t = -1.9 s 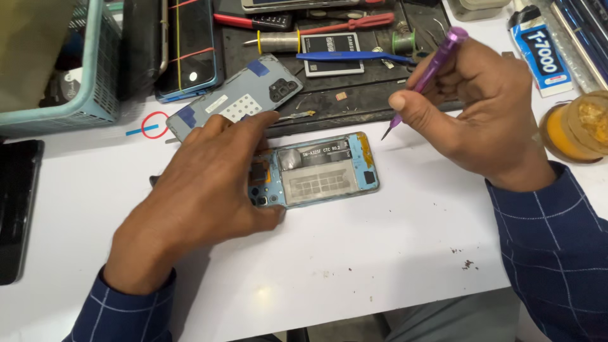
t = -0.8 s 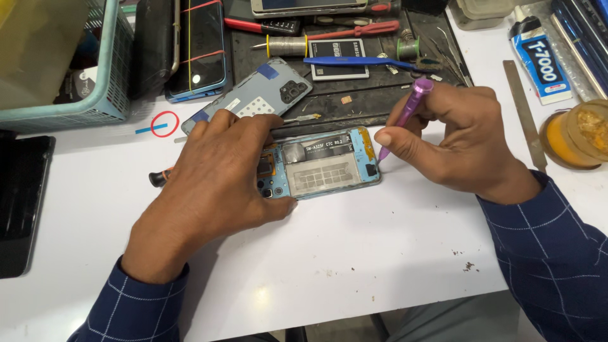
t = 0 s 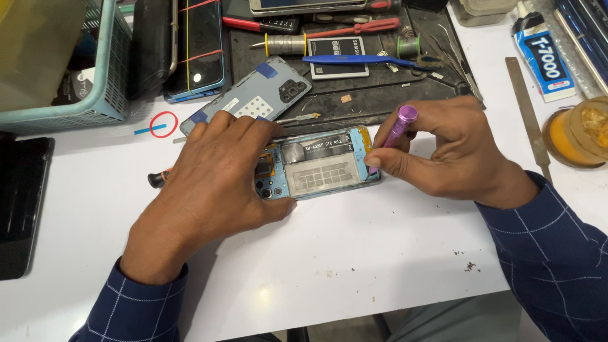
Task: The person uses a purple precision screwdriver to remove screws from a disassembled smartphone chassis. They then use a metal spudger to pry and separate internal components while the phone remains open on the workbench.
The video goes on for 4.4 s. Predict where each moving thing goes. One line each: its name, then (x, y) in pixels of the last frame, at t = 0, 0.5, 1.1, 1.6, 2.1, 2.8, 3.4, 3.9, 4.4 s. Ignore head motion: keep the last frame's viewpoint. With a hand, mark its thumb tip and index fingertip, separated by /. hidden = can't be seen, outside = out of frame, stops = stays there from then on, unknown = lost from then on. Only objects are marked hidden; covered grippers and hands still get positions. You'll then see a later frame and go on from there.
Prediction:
purple precision screwdriver: (391, 139) (391, 140) (388, 145) (394, 150) (385, 138) (378, 138) (378, 137) (382, 135) (379, 144)
left hand: (284, 208)/(273, 140) (286, 207)/(274, 136) (316, 207)/(322, 136) (314, 193)/(319, 158) (319, 195)/(328, 158) (378, 173)/(360, 171) (387, 174)/(365, 168) (377, 173)/(373, 166) (384, 182)/(372, 163)
right hand: (369, 163)/(380, 156) (368, 167)/(380, 161) (371, 172)/(377, 163) (376, 174)/(375, 163) (378, 159)/(371, 144) (376, 157)/(372, 129) (372, 151)/(386, 124) (378, 147)/(384, 123) (386, 142)/(381, 128)

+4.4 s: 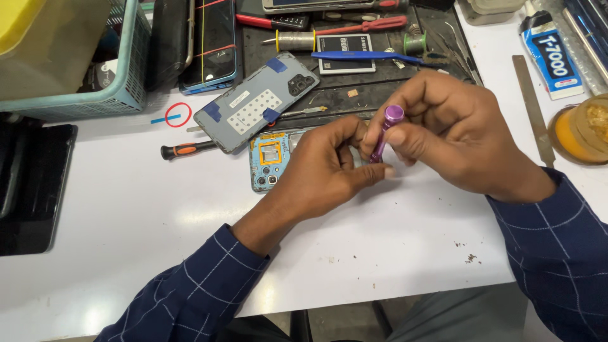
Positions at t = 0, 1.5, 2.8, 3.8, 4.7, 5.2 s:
purple precision screwdriver: (383, 136) (383, 131) (405, 118) (402, 127) stops
left hand: (388, 176)/(377, 157) (385, 170)/(374, 154) (362, 172)/(372, 153) (357, 173)/(371, 152) stops
right hand: (390, 133)/(385, 121) (388, 140)/(381, 114) (410, 107)/(407, 94) (398, 123)/(407, 110) (402, 120)/(407, 109) (408, 127)/(402, 114)

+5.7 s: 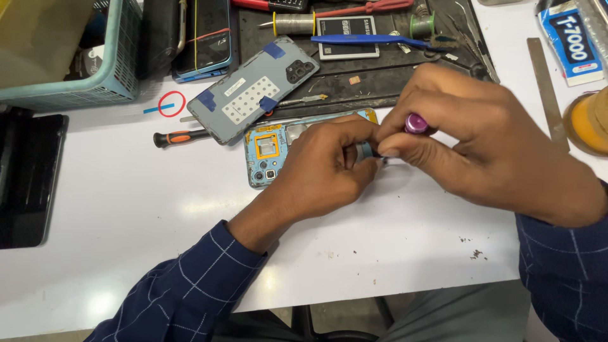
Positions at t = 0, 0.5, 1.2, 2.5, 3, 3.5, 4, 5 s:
purple precision screwdriver: (407, 131) (401, 117) (423, 124) (407, 166) (407, 168) (407, 164) (405, 168) (414, 160)
left hand: (375, 167)/(380, 150) (379, 142)/(389, 130) (354, 156)/(376, 129) (369, 182)/(366, 120) (374, 189)/(388, 146) (375, 190)/(387, 167) (373, 190)/(389, 170) (372, 190)/(391, 172)
right hand: (387, 158)/(392, 139) (402, 124)/(435, 105) (419, 147)/(461, 108) (467, 170)/(422, 158) (453, 175)/(411, 157) (436, 165)/(423, 159) (444, 170)/(418, 156) (418, 183)/(422, 139)

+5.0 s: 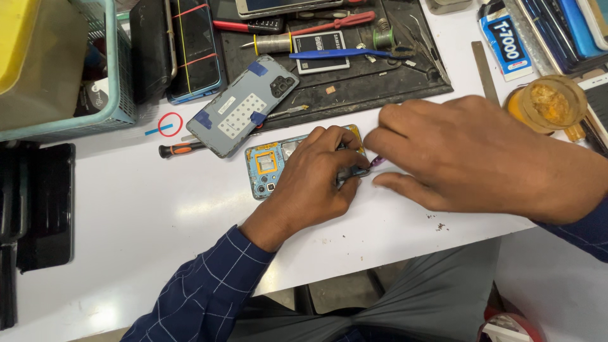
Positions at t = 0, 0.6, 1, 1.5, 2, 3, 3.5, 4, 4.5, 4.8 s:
purple precision screwdriver: (379, 160) (394, 147) (417, 130) (417, 126) stops
left hand: (352, 183)/(365, 168) (358, 184)/(362, 171) (357, 181)/(356, 181) (371, 171)/(367, 171) (374, 170)/(364, 159) (366, 175)/(362, 170) (368, 179)/(363, 165) (338, 90)/(328, 85) (353, 90)/(340, 90) (385, 83)/(376, 79)
right hand: (383, 176)/(383, 143) (416, 157)/(419, 143) (424, 127)/(433, 125) (425, 125)/(430, 125) stops

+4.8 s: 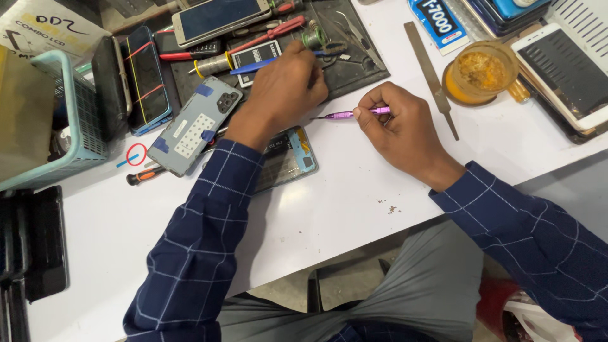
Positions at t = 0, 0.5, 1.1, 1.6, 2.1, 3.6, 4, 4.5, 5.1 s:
purple precision screwdriver: (352, 114) (355, 113) (348, 69) (286, 93) (281, 95) (276, 107) (186, 91) (213, 61) (283, 108)
blue-grey phone back cover: (194, 125) (194, 125) (194, 125) (180, 117) (179, 115) (79, 95) (72, 95) (68, 101) (78, 98)
left hand: (319, 81)/(311, 79) (261, 88)/(265, 69) (200, 126)/(179, 100) (212, 143)/(173, 99) (198, 138)/(180, 119) (101, 107)/(100, 105) (98, 102)/(100, 106) (100, 102)/(100, 102) (107, 104)/(106, 102)
right hand: (358, 110)/(364, 110) (364, 111)/(367, 110) (335, 71)/(338, 68) (286, 100)/(280, 95) (278, 105)/(273, 100) (273, 110)/(278, 99) (171, 99)/(177, 84) (200, 72)/(195, 63) (288, 110)/(282, 100)

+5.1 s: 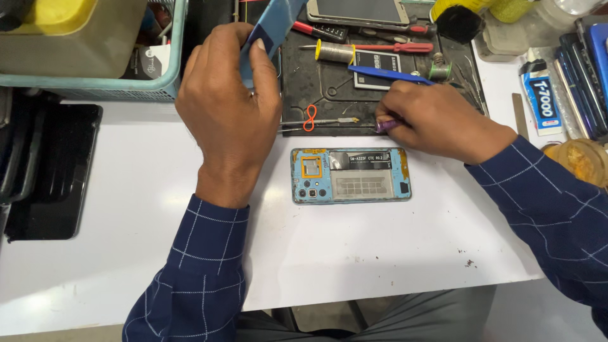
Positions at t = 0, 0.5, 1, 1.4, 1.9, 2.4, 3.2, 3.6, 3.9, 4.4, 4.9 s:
purple precision screwdriver: (388, 124) (383, 113) (386, 101) (380, 103) (396, 98) (393, 96) (313, 61) (378, 54) (384, 102) (372, 104) (353, 81)
right hand: (392, 128)/(389, 117) (384, 116)/(372, 105) (381, 108)/(379, 103) (382, 109)/(375, 101) (391, 106)/(386, 101) (391, 105)/(386, 100) (284, 60)/(287, 48) (352, 60)/(348, 45) (380, 109)/(368, 100) (374, 110)/(368, 103) (338, 86)/(347, 78)

